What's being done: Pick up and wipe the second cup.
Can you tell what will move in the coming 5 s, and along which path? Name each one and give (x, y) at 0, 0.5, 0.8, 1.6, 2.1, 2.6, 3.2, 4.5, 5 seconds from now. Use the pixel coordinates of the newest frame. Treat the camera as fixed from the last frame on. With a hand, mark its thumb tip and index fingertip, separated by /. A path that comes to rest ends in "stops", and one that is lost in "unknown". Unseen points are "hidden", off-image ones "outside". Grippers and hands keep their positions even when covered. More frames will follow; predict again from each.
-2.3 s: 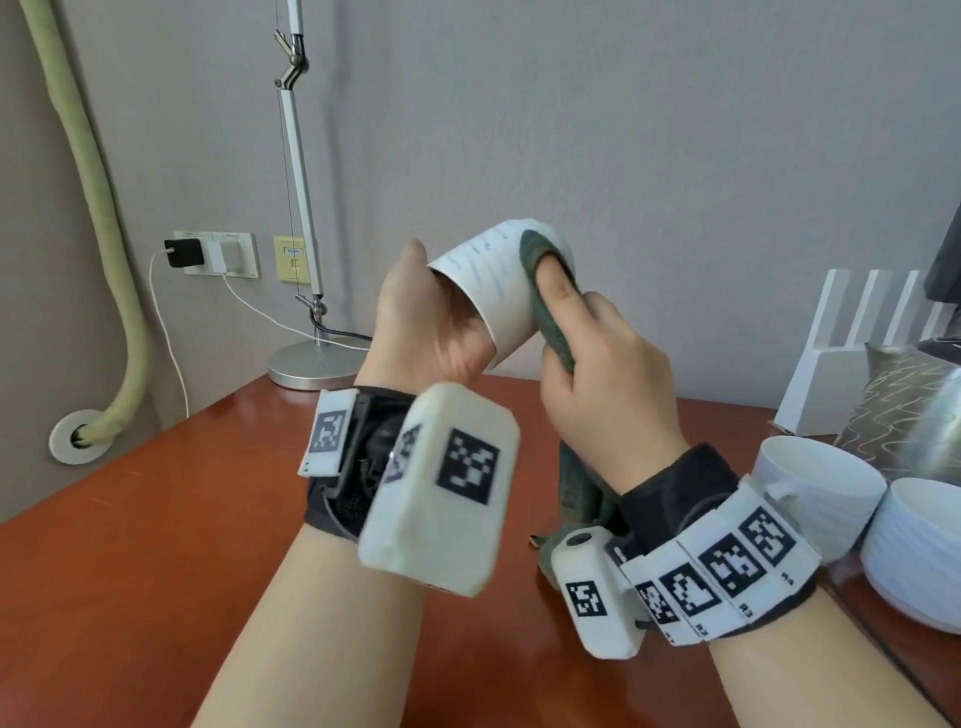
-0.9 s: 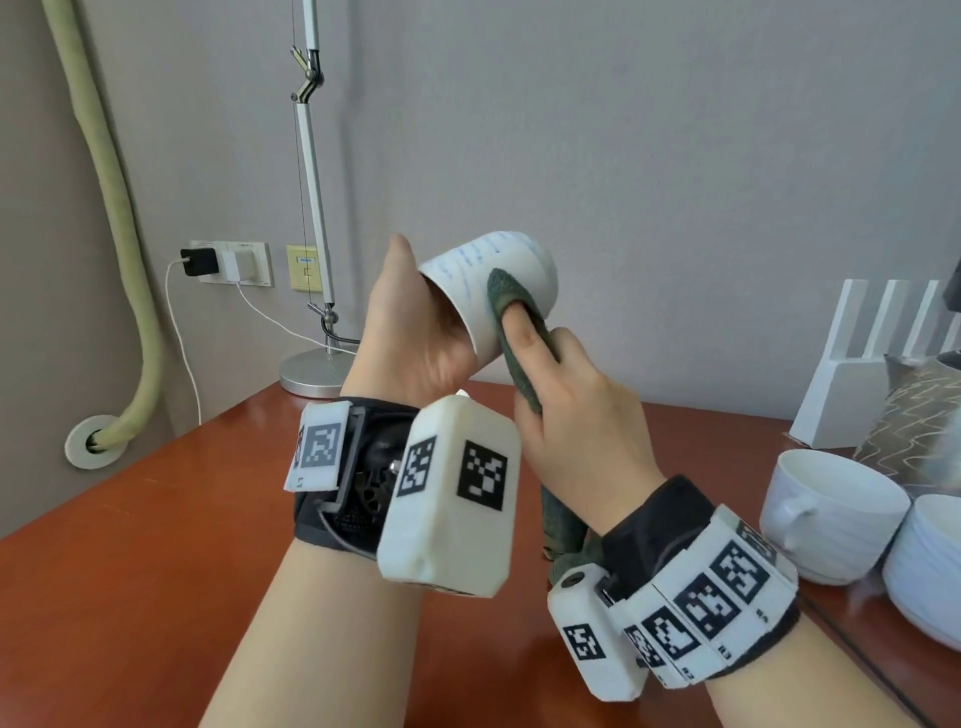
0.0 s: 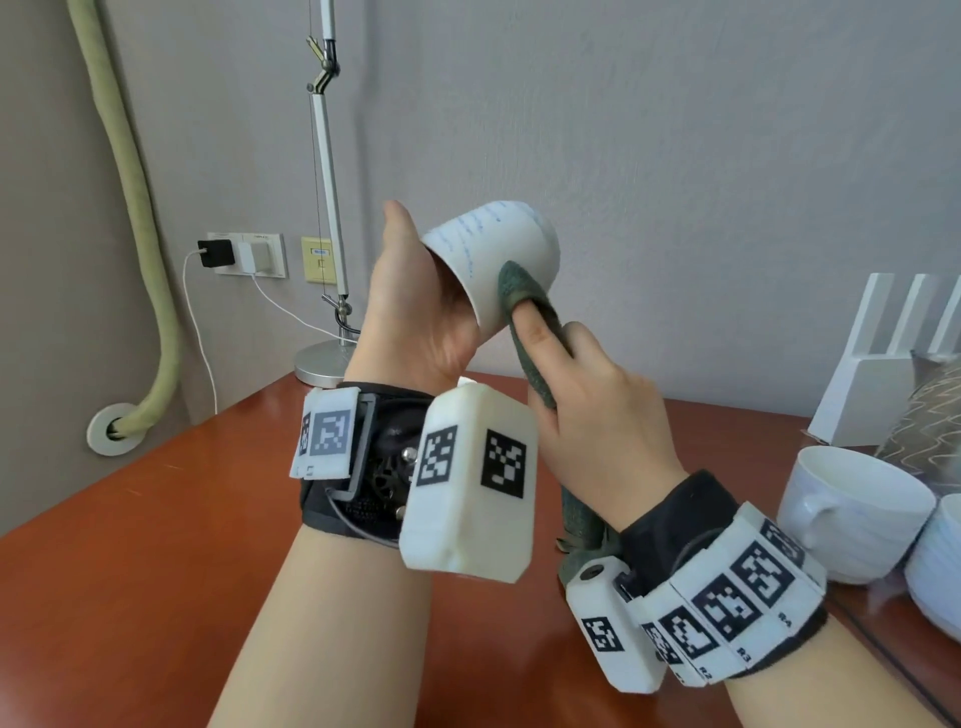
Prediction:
white mug with blue marks: (494, 261) (504, 262) (538, 269) (518, 268) (531, 267) (524, 278) (523, 291) hidden (580, 285)
dark green cloth: (568, 450) (572, 453) (562, 420) (564, 417) (572, 404) (605, 446) (592, 457) hidden (606, 432)
left hand: (401, 196)/(510, 229) (414, 184)/(526, 225) (446, 187)/(538, 244) (431, 174)/(517, 230) (442, 174)/(534, 227) (442, 181)/(543, 235) (455, 187)/(541, 252) unknown
right hand: (535, 379)/(513, 300) (544, 376)/(536, 282) (537, 364)/(513, 267) (544, 363)/(523, 273) (554, 358)/(538, 260) (587, 358)/(579, 249) (565, 378)/(561, 262) unknown

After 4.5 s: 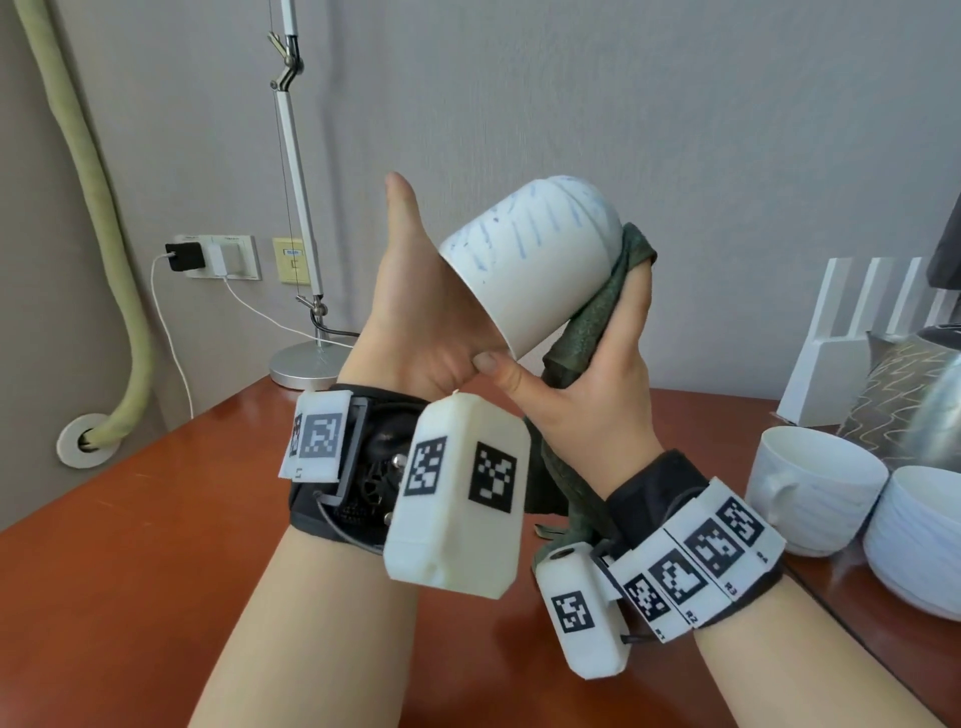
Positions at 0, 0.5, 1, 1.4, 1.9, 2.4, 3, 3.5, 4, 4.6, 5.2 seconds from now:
white mug with blue marks: hidden (544, 277) (498, 277) (483, 283) (477, 290) (485, 287) (496, 290) (499, 288) (494, 278) (492, 285) (520, 309)
dark green cloth: hidden (570, 421) (590, 427) (572, 445) (573, 449) (567, 438) (577, 446) (580, 435) (578, 436) (572, 441) (594, 456)

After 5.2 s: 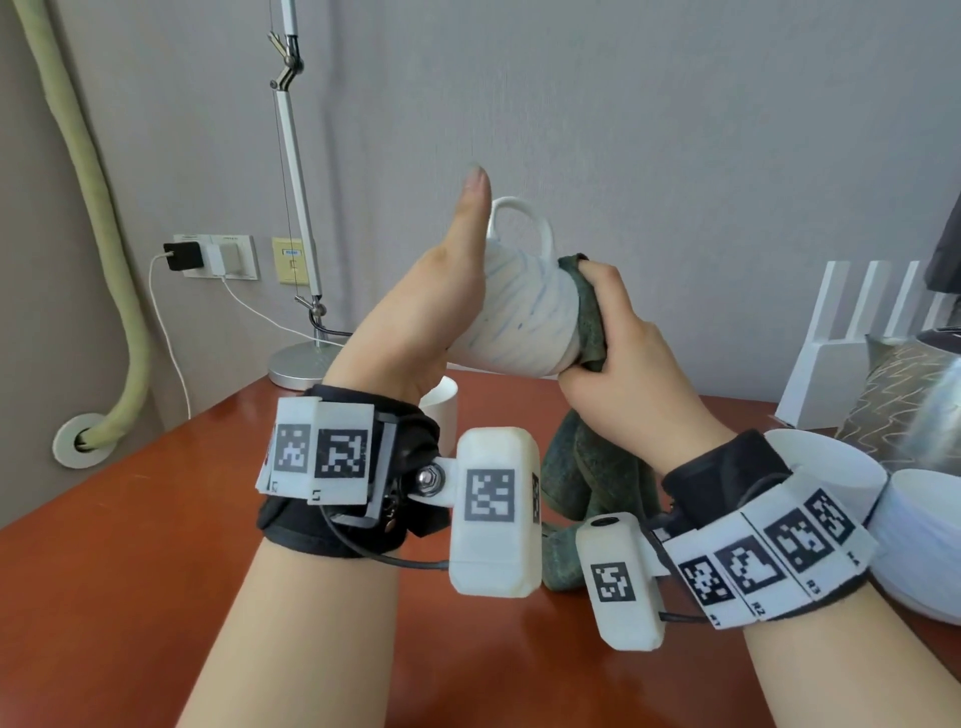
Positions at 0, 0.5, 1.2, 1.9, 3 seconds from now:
white mug with blue marks: (520, 311) (473, 279) (482, 283) (462, 270) (477, 266)
dark green cloth: (593, 458) (575, 444) (568, 454) (554, 463) (546, 460)
left hand: (480, 171)/(527, 258) (366, 229)/(456, 236) (387, 213)/(481, 240) (354, 209)/(457, 233) (370, 195)/(450, 233)
right hand: (566, 359)/(555, 264) (563, 360)/(563, 244) (543, 370)/(537, 260) (519, 382)/(504, 275) (498, 388)/(472, 276)

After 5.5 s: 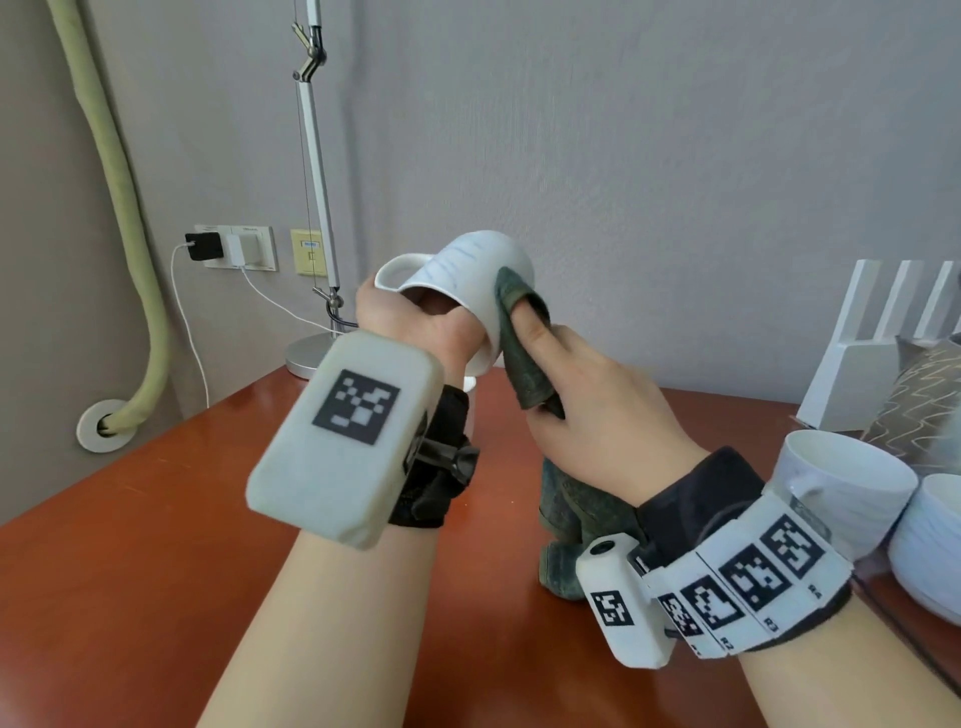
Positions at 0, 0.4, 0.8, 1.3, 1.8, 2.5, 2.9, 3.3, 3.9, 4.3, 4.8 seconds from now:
white mug with blue marks: hidden hidden hidden (483, 265) (476, 261) (519, 267) (496, 264) (505, 270) (495, 270) (510, 268) (512, 270)
dark green cloth: (568, 473) (574, 467) (593, 451) (568, 469) (565, 469) (571, 313) (539, 334) (579, 452) (575, 460) (590, 454) (593, 452)
right hand: (532, 397)/(500, 281) (543, 385)/(535, 257) (581, 365)/(599, 248) (515, 388)/(500, 272) (511, 391)/(494, 284) (572, 363)/(548, 237) (543, 377)/(515, 259) (552, 385)/(530, 273) (547, 387)/(524, 278) (570, 368)/(558, 248) (567, 360)/(557, 232)

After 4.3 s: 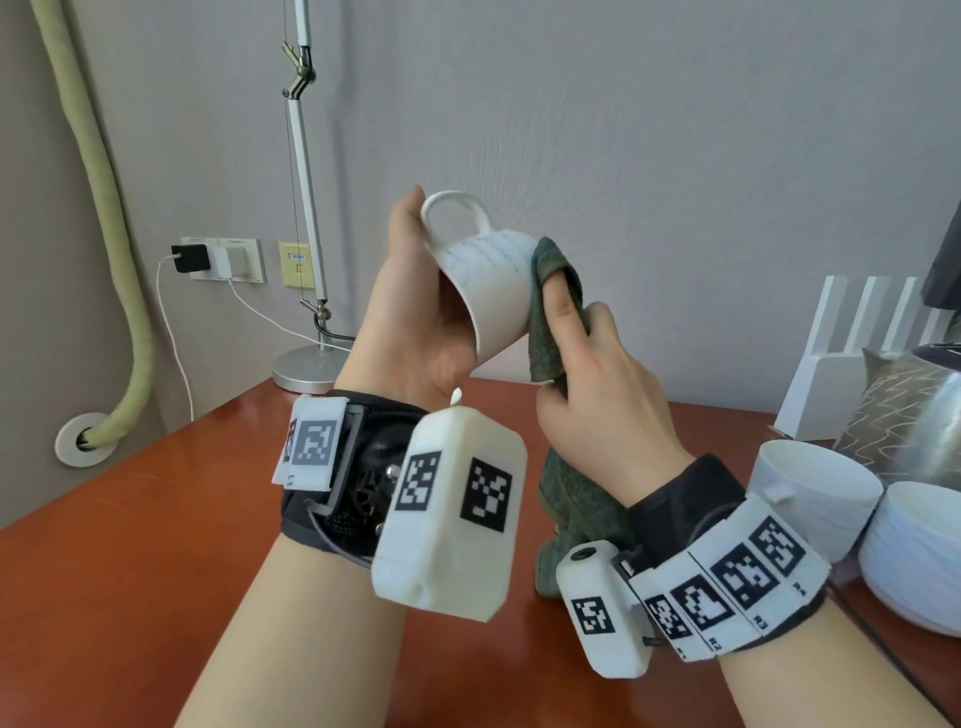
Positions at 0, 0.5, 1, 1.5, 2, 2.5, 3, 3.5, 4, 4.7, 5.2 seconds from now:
white mug with blue marks: (493, 285) (493, 288) (509, 292) (508, 302) (517, 324) (504, 298) (508, 300) (516, 295) (510, 290) (536, 304) (544, 299)
dark green cloth: (571, 465) (573, 463) (573, 454) (582, 431) (586, 421) (584, 455) (569, 468) (568, 465) (583, 457) (573, 456) (583, 456)
left hand: (425, 190)/(528, 240) (454, 183)/(536, 235) (490, 188)/(555, 238) (461, 193)/(526, 261) (520, 230)/(535, 292) (485, 204)/(524, 265) (483, 202)/(525, 264) (491, 199)/(531, 256) (457, 197)/(516, 248) (525, 222)/(555, 268) (509, 213)/(562, 261)
right hand: (552, 382)/(538, 267) (548, 374)/(537, 251) (546, 379)/(563, 252) (561, 348)/(616, 223) (561, 299)/(601, 219) (562, 358)/(561, 257) (535, 373)/(516, 286) (538, 369)/(522, 277) (563, 372)/(572, 265) (541, 369)/(526, 258) (560, 367)/(550, 261)

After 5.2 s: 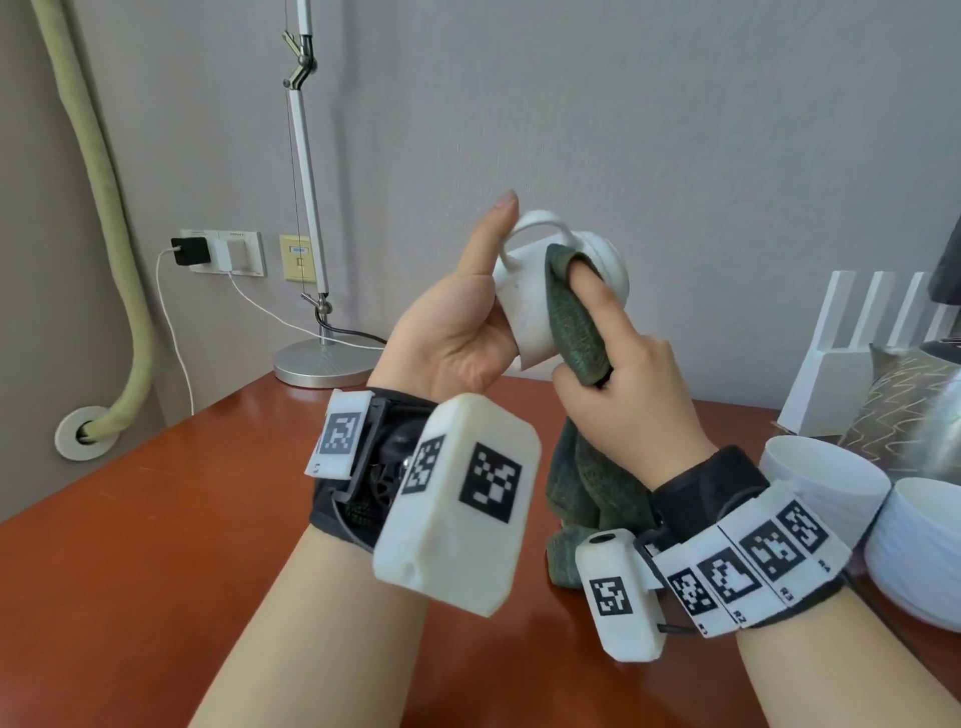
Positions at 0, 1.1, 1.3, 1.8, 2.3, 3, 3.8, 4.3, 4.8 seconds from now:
white mug with blue marks: (551, 291) (561, 298) (546, 286) (572, 302) (559, 289) (548, 291) (567, 336) (559, 409) (547, 440)
dark green cloth: (590, 450) (588, 460) (593, 466) (606, 455) (600, 465) (631, 417) (640, 467) (649, 495) (636, 504)
left hand: (517, 204)/(570, 253) (535, 221)/(586, 264) (490, 203)/(552, 255) (547, 227)/(608, 288) (503, 205)/(570, 258) (489, 199)/(547, 247) (554, 249)/(571, 291) (647, 426)/(586, 394) (584, 494)/(558, 449)
right hand: (567, 361)/(558, 253) (543, 396)/(517, 294) (546, 407)/(507, 320) (555, 386)/(527, 282) (561, 399)/(519, 334) (645, 297)/(653, 224) (622, 345)/(623, 349) (617, 370)/(628, 370) (579, 413)/(562, 416)

